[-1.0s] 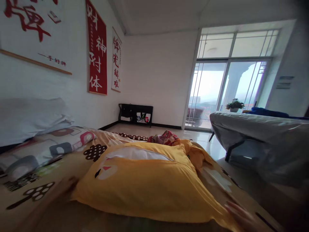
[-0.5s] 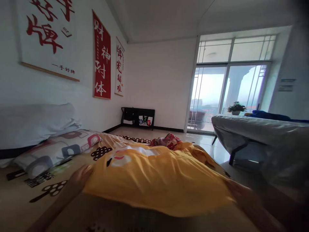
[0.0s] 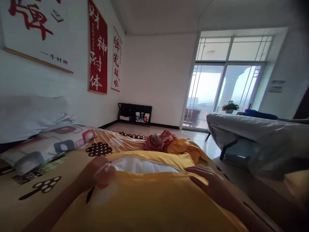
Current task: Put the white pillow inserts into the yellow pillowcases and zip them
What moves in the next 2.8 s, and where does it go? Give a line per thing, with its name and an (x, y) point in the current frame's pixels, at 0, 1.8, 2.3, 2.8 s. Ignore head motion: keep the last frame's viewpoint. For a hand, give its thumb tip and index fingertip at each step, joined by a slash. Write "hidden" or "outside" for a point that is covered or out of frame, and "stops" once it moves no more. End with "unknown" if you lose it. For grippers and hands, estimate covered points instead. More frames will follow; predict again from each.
yellow pillowcase with white pillow insert: (147, 193) (152, 168) (149, 203) (158, 167)
left hand: (105, 168)/(109, 166) (114, 136)/(116, 137) (109, 162)/(112, 167) (117, 169)/(120, 165)

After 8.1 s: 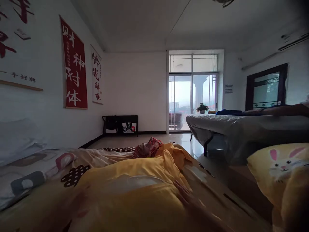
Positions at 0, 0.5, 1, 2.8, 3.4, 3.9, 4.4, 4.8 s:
yellow pillowcase with white pillow insert: (133, 197) (134, 204) (136, 206) (128, 206) (137, 214) (138, 203) (145, 199) (153, 191)
right hand: (175, 193)/(172, 182) (195, 194)/(195, 192) (192, 188)/(187, 184) (158, 161)/(161, 167) (161, 157)/(161, 158) unknown

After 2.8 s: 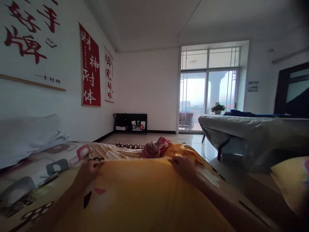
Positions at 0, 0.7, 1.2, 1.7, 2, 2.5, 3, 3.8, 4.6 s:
yellow pillowcase with white pillow insert: (140, 197) (148, 205) (148, 196) (155, 194) (164, 187) (173, 184) (178, 179) stops
left hand: (105, 163)/(103, 170) (123, 173)/(120, 179) (133, 180)/(136, 172) (132, 178)/(135, 172) (124, 185)/(125, 190) (185, 139)/(180, 140) (189, 134)/(184, 141) unknown
right hand: (169, 160)/(172, 166) (172, 157)/(172, 157) unknown

